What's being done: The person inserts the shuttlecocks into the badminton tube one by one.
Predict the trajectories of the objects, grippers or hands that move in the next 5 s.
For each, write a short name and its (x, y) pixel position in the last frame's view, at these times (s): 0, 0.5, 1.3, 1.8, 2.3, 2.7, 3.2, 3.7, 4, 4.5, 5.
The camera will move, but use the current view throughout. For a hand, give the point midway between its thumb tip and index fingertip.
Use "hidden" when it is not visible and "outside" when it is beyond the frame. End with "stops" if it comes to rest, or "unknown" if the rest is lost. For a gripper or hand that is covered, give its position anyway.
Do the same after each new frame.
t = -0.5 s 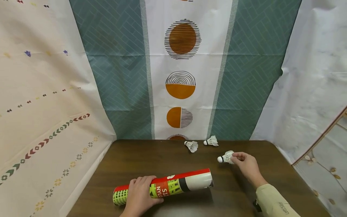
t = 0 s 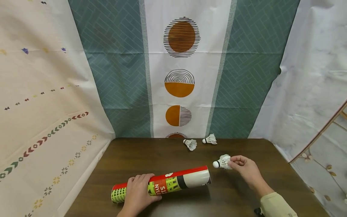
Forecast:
red and green badminton tube: (161, 184) (161, 184) (160, 184) (156, 184) (156, 184) (153, 183) (162, 184) (161, 184) (157, 184) (149, 187) (152, 183)
white feather shuttlecock: (223, 162) (210, 170) hidden hidden hidden hidden hidden hidden hidden hidden hidden
white feather shuttlecock: (210, 140) (210, 140) (210, 140) (210, 140) (209, 140) (209, 149) (210, 167) hidden hidden hidden hidden
white feather shuttlecock: (190, 144) (190, 144) (190, 144) (190, 144) (190, 144) (190, 144) (190, 144) (190, 144) (190, 144) (189, 143) (211, 155)
left hand: (156, 188) (156, 187) (156, 186) (151, 187) (150, 188) (150, 187) (157, 186) (157, 187) (153, 188) (146, 190) (149, 186)
right hand: (227, 162) (212, 172) (200, 167) (215, 145) (210, 141) (211, 148) (209, 163) (204, 165) (205, 153) (187, 144) (213, 153)

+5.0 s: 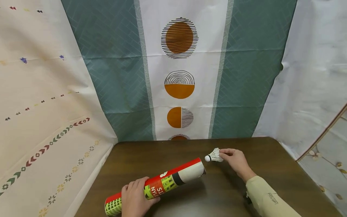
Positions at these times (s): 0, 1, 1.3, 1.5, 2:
red and green badminton tube: (156, 187) (171, 180) (177, 176) (184, 170) (171, 160)
left hand: (153, 190) (167, 183) (172, 179) (171, 176) (156, 170)
right hand: (217, 154) (220, 162) (219, 160) (222, 154) (233, 149)

